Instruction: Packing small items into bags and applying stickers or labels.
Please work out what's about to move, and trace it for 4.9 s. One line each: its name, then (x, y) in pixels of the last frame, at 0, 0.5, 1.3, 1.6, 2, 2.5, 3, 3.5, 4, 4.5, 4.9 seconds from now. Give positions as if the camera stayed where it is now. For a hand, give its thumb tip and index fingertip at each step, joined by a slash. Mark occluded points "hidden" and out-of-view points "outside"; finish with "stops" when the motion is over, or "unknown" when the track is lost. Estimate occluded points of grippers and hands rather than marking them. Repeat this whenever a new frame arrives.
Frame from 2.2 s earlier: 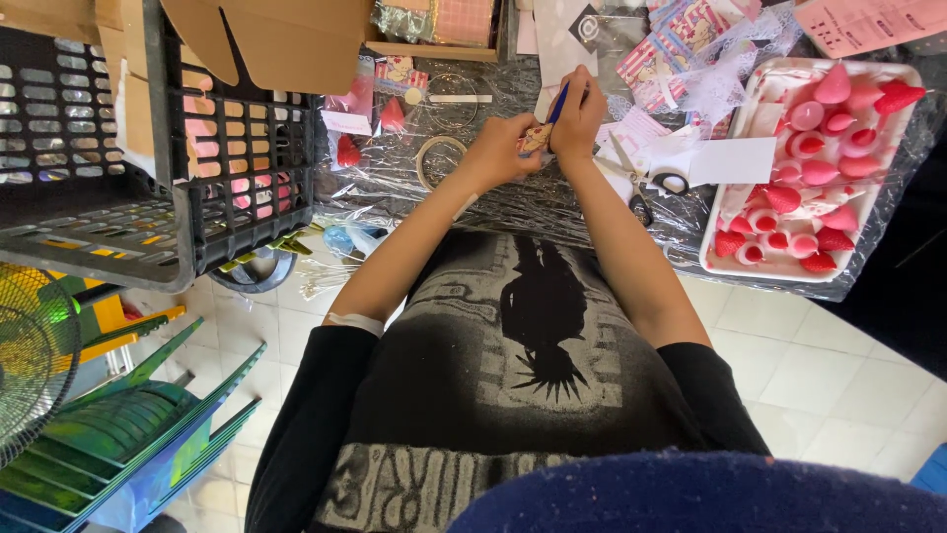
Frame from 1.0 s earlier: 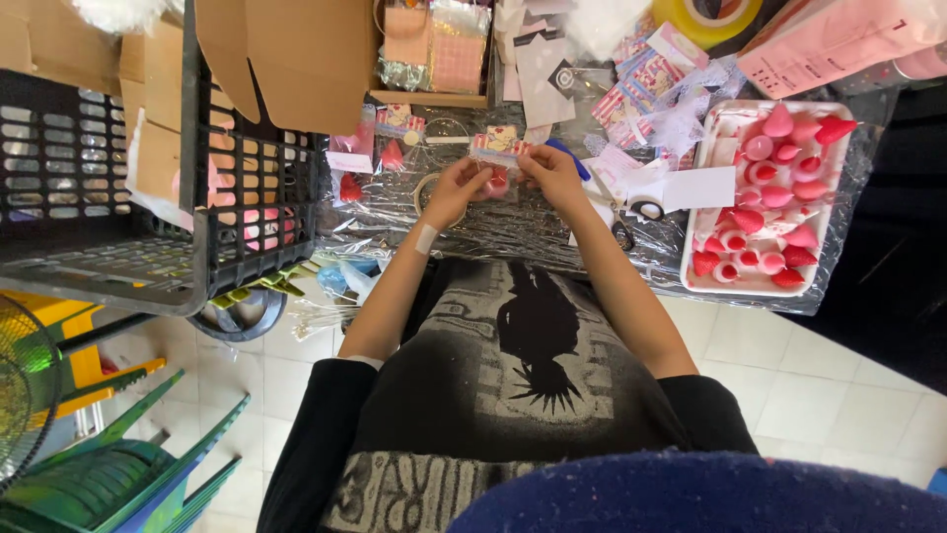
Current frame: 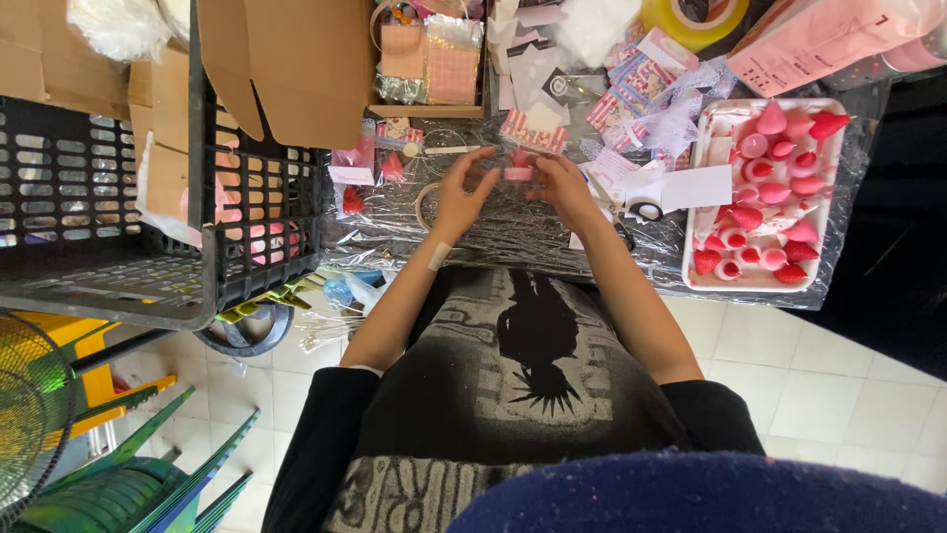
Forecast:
bagged pink item with patterned header card: (527, 150) (527, 152) (499, 145) (496, 148) (470, 158) (407, 179) (373, 173) stops
thin beige tape roll: (438, 207) (438, 207) (438, 207) (438, 207) (438, 207) (439, 187) (454, 187) (457, 192) (477, 194) (489, 190) (490, 186)
left hand: (496, 174)/(492, 150) (504, 176)/(505, 160) (515, 177)/(504, 153) (489, 169)/(493, 153) (452, 163)/(458, 167) (389, 181)/(392, 179) (374, 198)/(339, 179) (374, 214)/(351, 193) (372, 211)/(335, 186) (403, 208)/(377, 178) (437, 204)/(421, 179)
right hand: (543, 159)/(530, 155) (540, 163)/(528, 158) (521, 172)/(512, 148) (535, 151)/(535, 136) (495, 147)/(493, 145) (481, 218)/(483, 198) (495, 215)/(504, 199) (489, 222)/(498, 207) (493, 226)/(504, 213) (507, 223)/(506, 206) (565, 191)/(574, 168)

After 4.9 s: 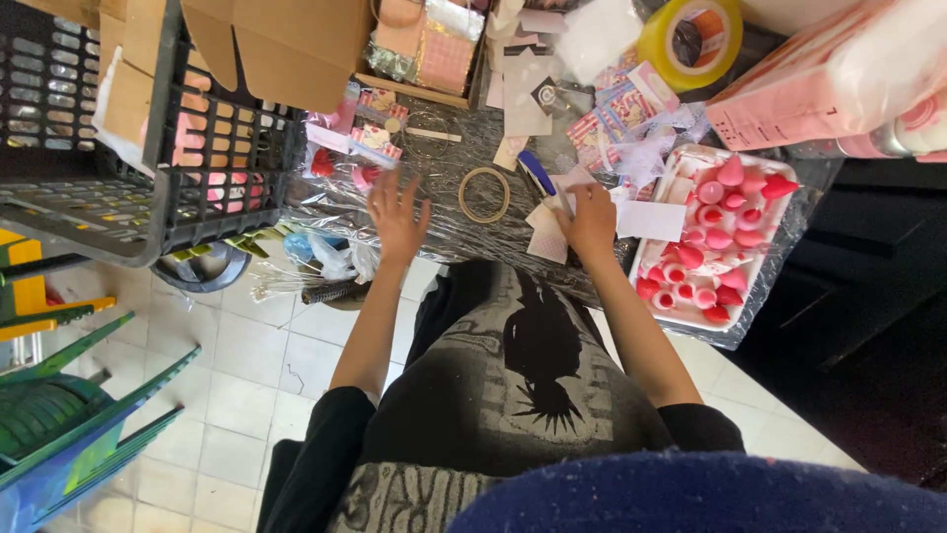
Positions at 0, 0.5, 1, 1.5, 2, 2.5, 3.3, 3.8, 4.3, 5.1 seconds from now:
blue stapler: (536, 173) (536, 173) (545, 192) (476, 154) (465, 164) stops
thin beige tape roll: (484, 194) (443, 168) (420, 176) stops
small clear plastic bag: hidden hidden hidden hidden hidden hidden hidden hidden (569, 36) (514, 198)
left hand: (428, 202)/(416, 176) (446, 201)/(451, 188) (523, 193)/(542, 176) (476, 176)/(462, 146) (520, 158)/(519, 131) (512, 129)/(502, 95) (540, 59)/(559, 41) (561, 45)/(615, 17) (546, 61)/(592, 26) (498, 188)/(510, 183)
right hand: (556, 212)/(568, 192) (593, 221)/(603, 209) (581, 212)/(587, 197) (637, 227)/(650, 216) (557, 247)/(567, 218) (571, 234)/(575, 215) (575, 213)/(582, 201) (578, 207)/(585, 199) (579, 202)/(583, 194) (542, 207)/(539, 199)

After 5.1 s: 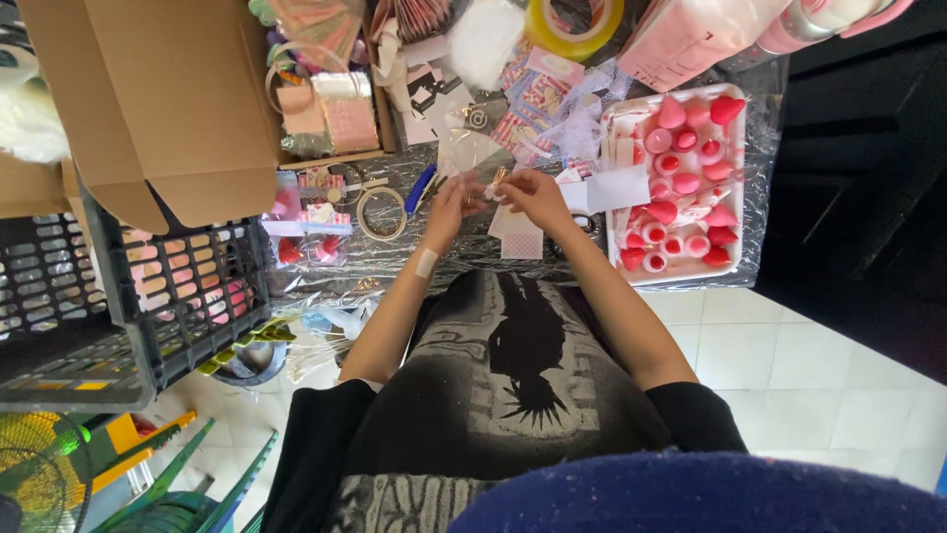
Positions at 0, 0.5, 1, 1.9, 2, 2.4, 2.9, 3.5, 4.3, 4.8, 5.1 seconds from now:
small clear plastic bag: (478, 187) (482, 214) (483, 200) (539, 189) (567, 172) (623, 146) (616, 147) (652, 170) (544, 171) (538, 141) (511, 205)
red strawberry-shaped item: hidden hidden hidden hidden hidden (751, 178) (750, 162) (745, 187) (537, 170) (508, 169) (510, 166)
left hand: (461, 181)/(474, 173) (456, 201)/(462, 194) (459, 194)/(462, 188) (529, 185)/(526, 174) (553, 175)/(550, 162) (615, 163)/(610, 148) (606, 157)/(598, 146) (655, 186)/(661, 165) (535, 185)/(534, 153) (512, 185)/(503, 155) (516, 182)/(503, 155)
right hand: (504, 187)/(501, 180) (507, 210)/(508, 201) (509, 201)/(508, 198) (700, 167)/(708, 162) (739, 177)/(747, 169) (742, 185)/(765, 173) (742, 167)/(761, 160) (735, 193)/(754, 185) (558, 168)/(554, 155) (541, 154)/(542, 138) (514, 174)/(512, 158)

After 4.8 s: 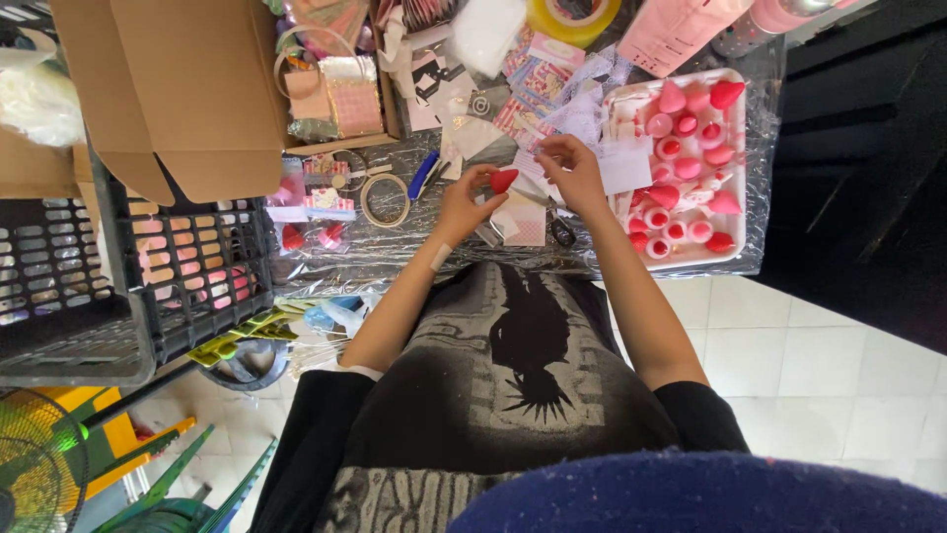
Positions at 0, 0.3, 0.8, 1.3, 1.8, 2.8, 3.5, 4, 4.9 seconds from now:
small clear plastic bag: (531, 152) (507, 217) (503, 195) (507, 199) (507, 204) (498, 202) (495, 197) (496, 197) (498, 206)
red strawberry-shaped item: (503, 181) (504, 178) (531, 179) (534, 172) (511, 173) (507, 185) (507, 187) (498, 189) (498, 206)
left hand: (507, 197)/(497, 168) (512, 194)/(497, 167) (498, 177)/(486, 188) (496, 196)/(504, 193) (496, 204)/(497, 189) (496, 216)/(493, 184) (484, 205)/(485, 195) (488, 191)/(489, 182) (494, 204)/(500, 197)
right hand: (534, 165)/(536, 150) (509, 185)/(506, 171) (526, 166)/(512, 192) (512, 195)/(524, 179) (518, 164)/(508, 163) (516, 180)/(505, 182) (509, 191)/(500, 179) (503, 190)/(501, 177) (508, 209)/(504, 201)

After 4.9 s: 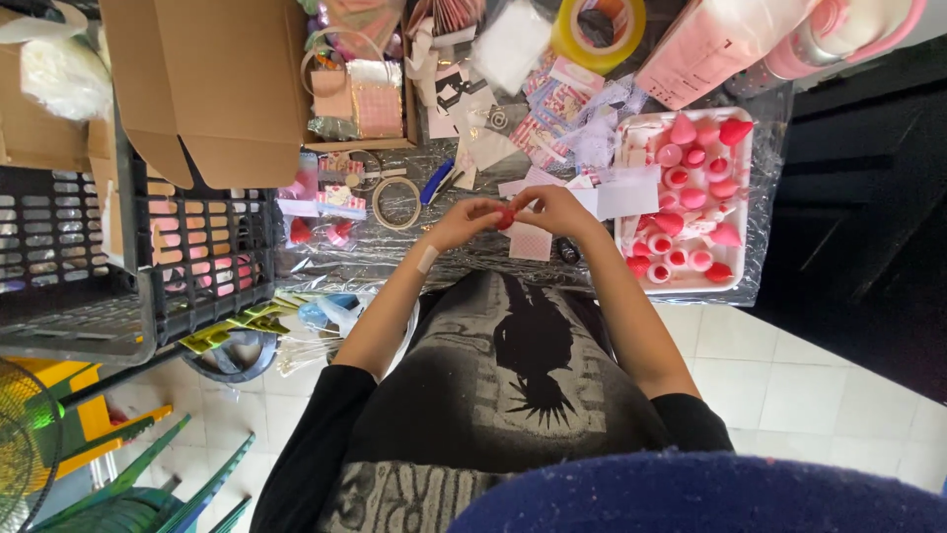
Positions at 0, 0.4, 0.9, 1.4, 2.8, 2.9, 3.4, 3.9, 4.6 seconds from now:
red strawberry-shaped item: (503, 218) (503, 223) (497, 214) (501, 214) (488, 207) (489, 211) (485, 206) stops
left hand: (499, 215)/(505, 209) (502, 222)/(505, 212) (494, 234)/(493, 213) (500, 226)/(501, 210) (491, 219)/(491, 204) (493, 221)/(494, 208) (481, 216)/(489, 204) (480, 204)/(490, 202) (482, 212)/(489, 205)
right hand: (514, 222)/(509, 213) (512, 221)/(508, 212) (514, 208)/(512, 200) (510, 210)/(507, 203) (505, 212)/(501, 206) (505, 218)/(498, 211) (498, 208)/(493, 203) (503, 204)/(498, 191) (496, 214)/(491, 197)

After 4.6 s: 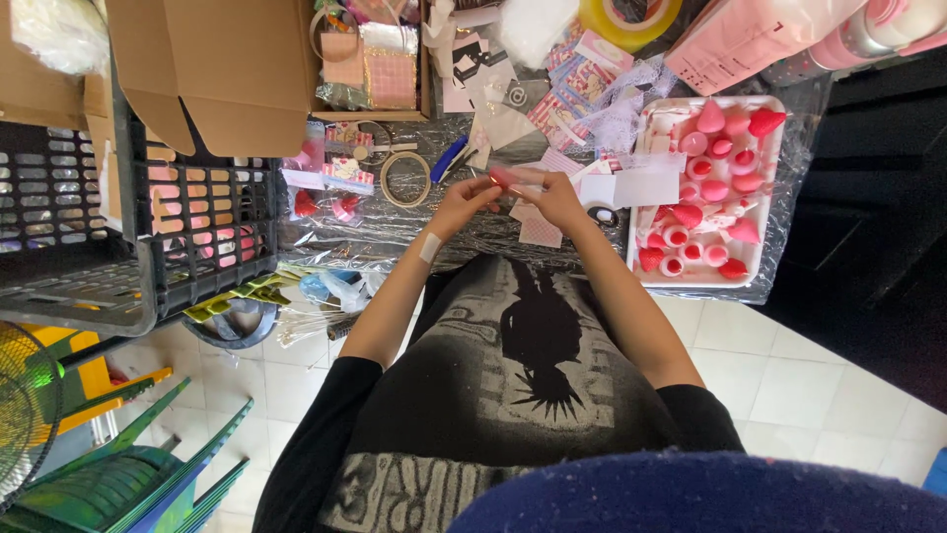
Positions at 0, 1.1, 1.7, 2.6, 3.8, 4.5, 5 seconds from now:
small clear plastic bag: (507, 181) (502, 185) (500, 177) (499, 200) (474, 173) (482, 180) (484, 185)
red strawberry-shaped item: (499, 178) (496, 185) (494, 185) (499, 206) (477, 182) (483, 188) (483, 194)
black label with white round logo: (516, 93) (516, 93) (516, 93) (516, 93) hidden (520, 164) (527, 173)
left hand: (495, 190)/(502, 183) (495, 198)/(491, 188) (484, 184)/(480, 174) (485, 195)/(492, 190) (454, 156)/(468, 163) (466, 163)/(470, 162) (463, 167)/(467, 167)
right hand: (510, 193)/(506, 174) (510, 193)/(508, 186) (516, 166)/(523, 145) (516, 187)/(517, 176) (512, 112)/(516, 78) (516, 161)/(518, 137) (504, 178)/(513, 161)

